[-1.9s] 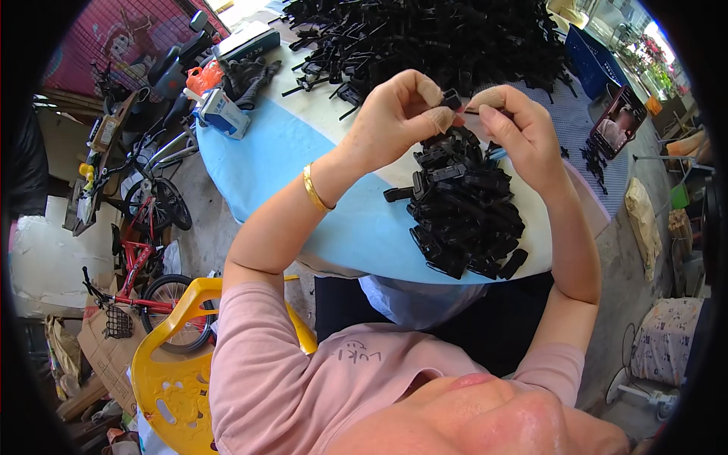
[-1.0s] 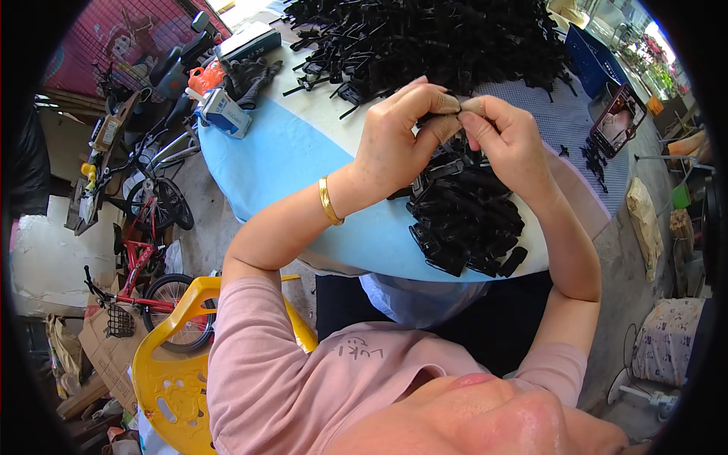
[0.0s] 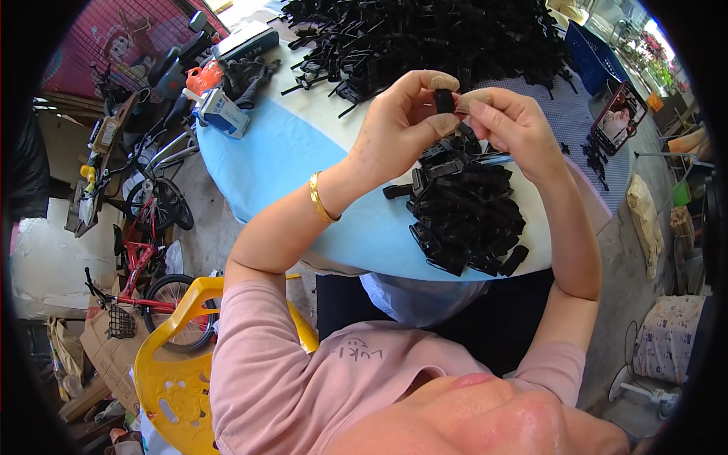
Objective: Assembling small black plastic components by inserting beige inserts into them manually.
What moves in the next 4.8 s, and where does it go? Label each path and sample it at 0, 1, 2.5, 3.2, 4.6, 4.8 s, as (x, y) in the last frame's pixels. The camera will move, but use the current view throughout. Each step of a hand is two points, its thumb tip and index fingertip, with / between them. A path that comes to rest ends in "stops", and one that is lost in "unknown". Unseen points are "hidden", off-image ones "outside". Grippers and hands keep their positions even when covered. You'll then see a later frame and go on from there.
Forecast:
small thin metal tool: (464, 109) (511, 74) (453, 97) (456, 101) stops
left hand: (455, 123)/(455, 87) (481, 188)/(498, 139) (444, 108)/(442, 85) (447, 113)/(444, 93) (446, 116)/(443, 93) (452, 118)/(448, 79)
right hand: (471, 105)/(460, 106) (506, 75)/(511, 65) (462, 98)/(455, 101) (457, 105)/(452, 109) (457, 108)/(447, 109) (470, 99)/(461, 100)

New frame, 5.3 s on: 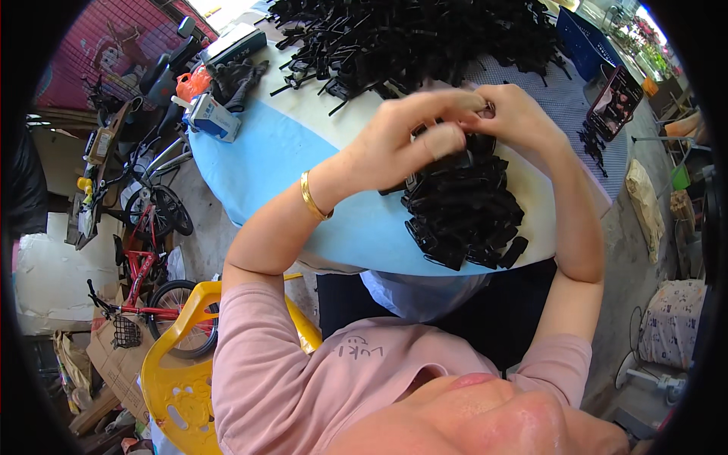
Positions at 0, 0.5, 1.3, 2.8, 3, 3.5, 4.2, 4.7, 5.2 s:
small thin metal tool: (462, 89) (472, 85) (463, 86) (449, 98) (448, 88) (469, 92) (445, 98) (465, 101) (461, 93)
black plastic component: hidden (451, 87) (455, 99) (433, 90) (429, 76) (444, 99) (428, 99) hidden hidden
left hand: (457, 138)/(477, 103) (435, 107)/(436, 58) (437, 109)/(448, 86) (437, 108)/(431, 94) (426, 89)/(425, 65) (449, 118)/(456, 79) (443, 113)/(432, 91) (401, 77)/(384, 63) (362, 73)/(354, 48)
right hand: (476, 122)/(478, 110) (471, 93)/(471, 86) (468, 90)/(465, 85) (450, 103)/(445, 109) (451, 96)/(450, 91) (452, 104)/(460, 92) (450, 102)/(438, 103) (471, 97)/(462, 100) unknown

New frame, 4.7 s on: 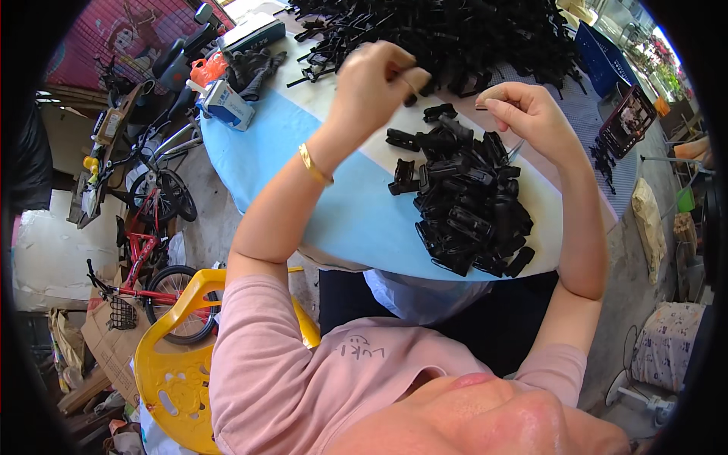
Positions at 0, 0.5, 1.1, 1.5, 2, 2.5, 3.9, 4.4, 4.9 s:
small thin metal tool: (483, 107) (480, 99) (476, 90) (500, 96) (466, 100) (464, 102) (464, 101) (498, 95) (495, 91)
black plastic component: hidden hidden (443, 84) (469, 104) (454, 90) (452, 97) (449, 92) (464, 107) hidden
left hand: (422, 78)/(405, 63) (381, 71)/(375, 45) (422, 66)/(416, 76) (447, 109)/(449, 101) (458, 115)/(449, 94) (459, 111)/(453, 93) (459, 113)/(458, 79) (464, 120)/(461, 75) (435, 71)/(444, 67)

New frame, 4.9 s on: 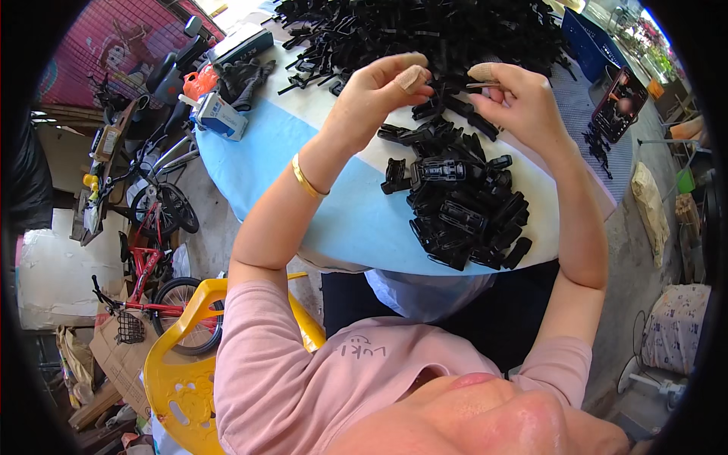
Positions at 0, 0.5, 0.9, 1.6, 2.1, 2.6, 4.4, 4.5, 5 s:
small thin metal tool: (481, 84) (469, 87) (448, 95) (458, 90) (500, 79) (472, 88) hidden hidden (442, 95)
black plastic component: (446, 85) (433, 103) (435, 88) (428, 85) hidden hidden hidden hidden hidden
black plastic component: hidden hidden hidden hidden (463, 92) (448, 99) hidden hidden hidden
black plastic component: hidden hidden hidden hidden hidden hidden (441, 95) (436, 113) (430, 85)
left hand: (418, 68)/(429, 64) (438, 105)/(450, 86) (443, 108)/(444, 74) (444, 106)/(431, 66) (444, 116)/(437, 55) (451, 116)/(440, 108) (418, 79)/(428, 60) (423, 98)/(450, 84) (444, 111)/(441, 75)
right hand: (480, 101)/(476, 80) (476, 103)/(463, 80) (458, 97)/(447, 99) (470, 87)/(455, 87) (475, 94)/(471, 71) (468, 106)/(454, 89) (465, 93)/(461, 77) (461, 112)/(454, 100) (452, 95)/(443, 96)

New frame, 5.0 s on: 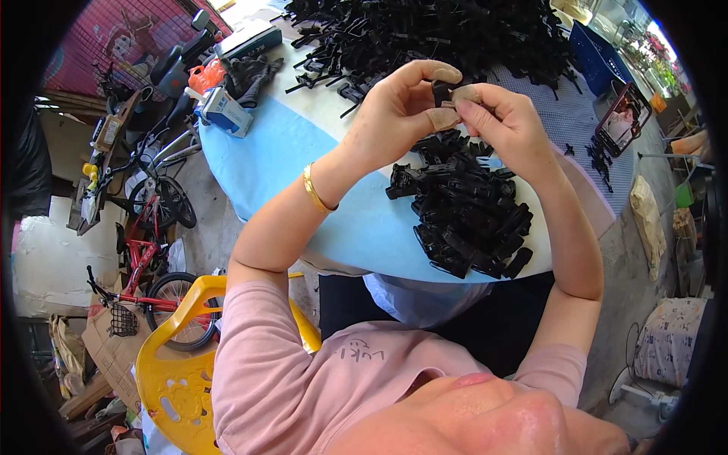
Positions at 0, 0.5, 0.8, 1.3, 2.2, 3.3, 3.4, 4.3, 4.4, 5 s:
small thin metal tool: (452, 104) (455, 101) (465, 99) (494, 108) (460, 106) (483, 91) (481, 93) (480, 87) (482, 87) (503, 87)
black plastic component: (440, 93) (440, 101) (449, 107) (467, 126) (450, 97) hidden hidden hidden hidden hidden
black plastic component: hidden hidden hidden hidden hidden (457, 77) (460, 76) (474, 78) (476, 79) (461, 62)
left hand: (453, 120)/(452, 84) (454, 113)/(450, 94) (455, 123)/(451, 62) (456, 136)/(466, 120) (453, 119)/(445, 100) (462, 66)/(458, 56) (465, 67)/(460, 57) (475, 92)/(472, 68) (474, 92)/(473, 70) (452, 51)/(467, 42)
right hand: (462, 104)/(452, 104) (460, 103)/(451, 106) (450, 123)/(454, 97) (479, 123)/(465, 103) (467, 113)/(462, 117) (474, 103)/(478, 87) (473, 103)/(478, 87) (489, 90)/(480, 93) (488, 91)/(480, 96) (493, 93)/(495, 82)

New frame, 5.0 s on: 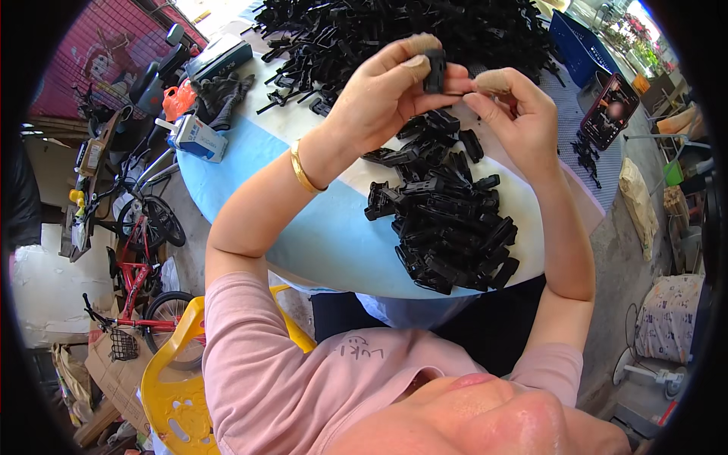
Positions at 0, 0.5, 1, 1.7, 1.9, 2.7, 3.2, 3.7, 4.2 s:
small thin metal tool: (480, 93) (478, 99) (460, 99) (473, 94) (477, 93) (462, 94) (459, 97) (485, 94) (500, 98)
black plastic component: (433, 71) (453, 99) (441, 92) hidden hidden hidden hidden hidden hidden
black plastic component: hidden hidden hidden hidden (431, 82) (449, 84) (448, 90) (434, 73) (457, 107)
left hand: (422, 60)/(439, 47) (458, 120)/(464, 80) (454, 109)/(450, 83) (470, 163)/(479, 129) (416, 58)/(417, 51) (445, 99)/(446, 81) (448, 104)/(447, 84) (428, 66)/(441, 48) (447, 97)/(464, 78)
right hand: (470, 101)/(471, 88) (461, 103)/(461, 97) (464, 100)/(450, 102) (448, 120)/(461, 112) (476, 100)/(479, 93) (468, 95)/(463, 94) (464, 98)/(455, 102) (470, 103)/(471, 85) (474, 108)/(483, 91)

